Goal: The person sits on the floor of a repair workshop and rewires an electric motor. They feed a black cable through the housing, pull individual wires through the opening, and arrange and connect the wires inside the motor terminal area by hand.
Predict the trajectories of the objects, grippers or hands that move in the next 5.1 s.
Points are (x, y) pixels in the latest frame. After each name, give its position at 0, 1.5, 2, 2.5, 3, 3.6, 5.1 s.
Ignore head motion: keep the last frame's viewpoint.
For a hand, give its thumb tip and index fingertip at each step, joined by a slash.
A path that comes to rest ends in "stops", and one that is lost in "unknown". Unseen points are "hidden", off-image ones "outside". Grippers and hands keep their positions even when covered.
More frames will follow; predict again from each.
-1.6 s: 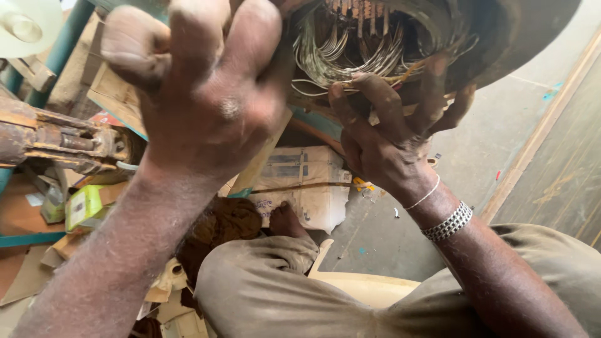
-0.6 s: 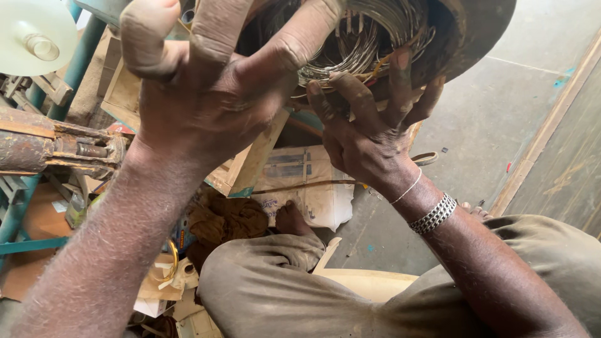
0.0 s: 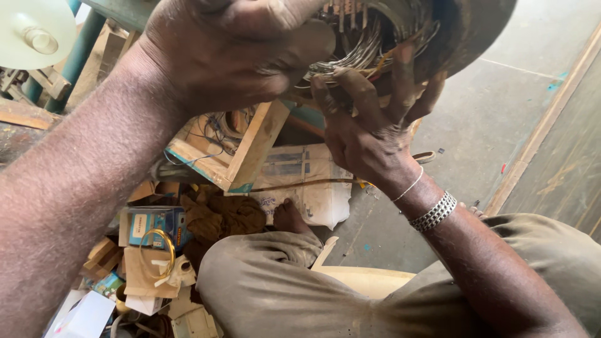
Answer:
bundle of motor winding wires: (355, 58) (356, 48) (362, 48) (358, 50) (367, 45) (362, 50) (376, 45)
left hand: (270, 39)/(274, 46) (263, 53)/(252, 52) (279, 76)/(254, 78) (273, 62)/(262, 68) (296, 74)/(300, 59) (309, 79)/(310, 61) (333, 71)/(327, 63)
right hand: (339, 113)/(320, 93) (332, 114)/(312, 81) (332, 117)/(317, 93) (348, 98)/(350, 72) (344, 93)/(340, 66) (358, 92)/(354, 80) (377, 100)/(368, 75)

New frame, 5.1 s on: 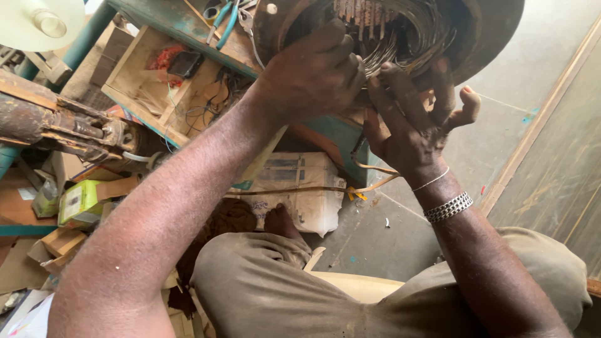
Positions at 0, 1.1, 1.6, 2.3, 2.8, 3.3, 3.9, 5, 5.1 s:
black taped power cable: (371, 168) (371, 168) (371, 168) (371, 168) (371, 168) (371, 168) (361, 150) (241, 55) (240, 52)
bundle of motor winding wires: (385, 56) (382, 60) (381, 64) (379, 60) (379, 57) (375, 49) (358, 56) stops
left hand: (343, 76)/(338, 68) (363, 73)/(368, 57) (360, 83)/(364, 61) (355, 80)/(360, 61) (351, 82)/(361, 58) (377, 96)/(377, 67) (362, 163)/(362, 153) (245, 52)/(240, 28) (243, 54)/(240, 27)
right hand: (381, 110)/(375, 85) (387, 113)/(416, 78) (383, 132)/(422, 74) (369, 133)/(430, 75) (390, 131)/(431, 65) (395, 132)/(438, 58) (365, 98)/(359, 82) (405, 104)/(384, 80) (426, 96)/(412, 82)

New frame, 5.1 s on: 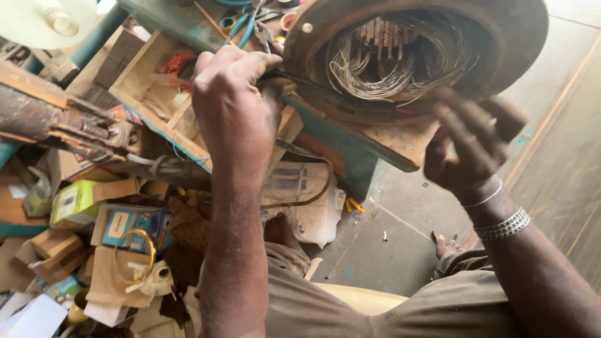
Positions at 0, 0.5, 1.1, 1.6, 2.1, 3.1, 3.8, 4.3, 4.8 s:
black taped power cable: (278, 75) (273, 76) (256, 100) (260, 93) (295, 146) (435, 162) (489, 153) (513, 143) (549, 130)
bundle of motor winding wires: (385, 83) (385, 83) (385, 83) (385, 83) (385, 83) (414, 90) (402, 79) (394, 78) (393, 71)
left hand: (275, 75)/(277, 51) (288, 82)/(275, 58) (284, 111)/(269, 94) (277, 95)/(267, 88) (284, 156)/(281, 151) (386, 127)/(409, 124) (403, 128)/(423, 113) (419, 124)/(429, 100) (435, 143)/(432, 116)
right hand: (442, 122)/(430, 109) (410, 118)/(420, 108) (434, 88)/(424, 88) (404, 106)/(419, 98) (404, 108)/(423, 101) (431, 168)/(419, 131) (485, 156)/(491, 142) (525, 143)/(540, 139) (567, 160)/(584, 150)

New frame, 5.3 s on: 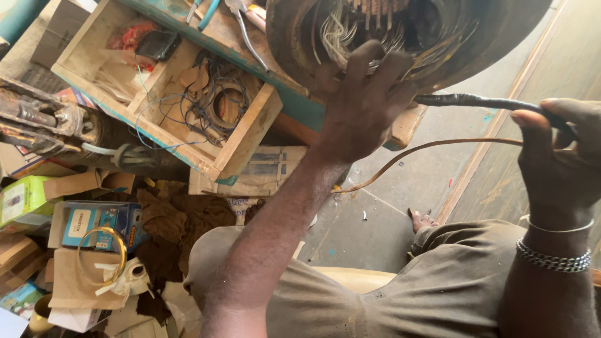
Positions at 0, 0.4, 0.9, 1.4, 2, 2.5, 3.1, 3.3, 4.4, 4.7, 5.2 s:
black taped power cable: (521, 106) (517, 107) (480, 134) (433, 169) (389, 185) (318, 136) (281, 75) (278, 79) (372, 173) (465, 140) (562, 53)
bundle of motor winding wires: (385, 42) (386, 43) (382, 39) (371, 46) (372, 46) (372, 46) (372, 46) (372, 46) (372, 46) (377, 46) (383, 43)
left hand: (404, 92)/(409, 91) (397, 112)/(412, 90) (394, 119)/(416, 89) (383, 112)/(383, 97) (384, 209)/(395, 173) (290, 155)/(312, 137) (294, 74)/(274, 61) (292, 84)/(274, 68) (349, 85)/(329, 85) (374, 75)/(393, 55) (404, 92)/(417, 50)
right hand: (524, 131)/(548, 119) (513, 126)/(537, 119) (486, 137)/(498, 141) (421, 197)/(422, 147) (401, 149)/(402, 128) (393, 115)/(390, 94) (406, 119)/(430, 99) (401, 116)/(414, 96) (341, 199)/(373, 136) (451, 164)/(459, 137) (548, 56)/outside

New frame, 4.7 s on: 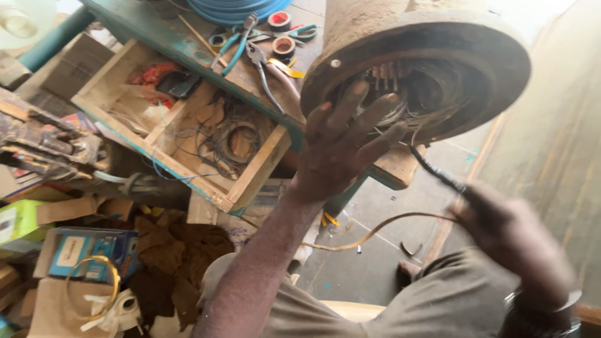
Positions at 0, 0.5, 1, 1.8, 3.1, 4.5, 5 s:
black taped power cable: (460, 190) (535, 123) (553, 127) (395, 119) (339, 131) (331, 91) (328, 101)
left hand: (386, 134)/(403, 120) (409, 147)/(420, 115) (410, 151)/(423, 115) (365, 126)/(369, 104) (319, 153)/(323, 168) (317, 107)/(311, 125) (302, 128)/(300, 137)
right hand: (449, 210)/(455, 186) (524, 124)/(574, 110) (536, 142)/(565, 130) (316, 178)/(340, 151) (414, 117)/(491, 99) (447, 139)/(495, 121) (400, 162)/(444, 136)

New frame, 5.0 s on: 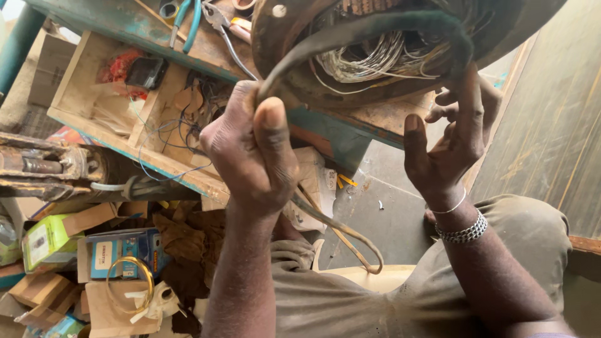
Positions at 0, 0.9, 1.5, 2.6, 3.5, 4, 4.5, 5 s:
black taped power cable: (293, 59) (397, 56) (311, 50) (428, 206) (408, 190) stops
bundle of motor winding wires: (376, 64) (376, 64) (376, 64) (376, 64) (376, 64) (361, 58) (376, 50) (376, 51)
left hand: (268, 102)/(279, 110) (406, 139)/(384, 58) (302, 117)/(311, 77) (398, 277)/(428, 252) (325, 58)/(334, 53) (352, 54)/(343, 43) (357, 36)/(344, 32) (349, 62)/(329, 31)
right hand: (411, 111)/(464, 68) (407, 121)/(464, 42) (403, 148)/(450, 60) (429, 139)/(431, 105) (394, 129)/(407, 102) (376, 55)/(378, 50) (380, 68)/(385, 69) (345, 127)/(340, 79)

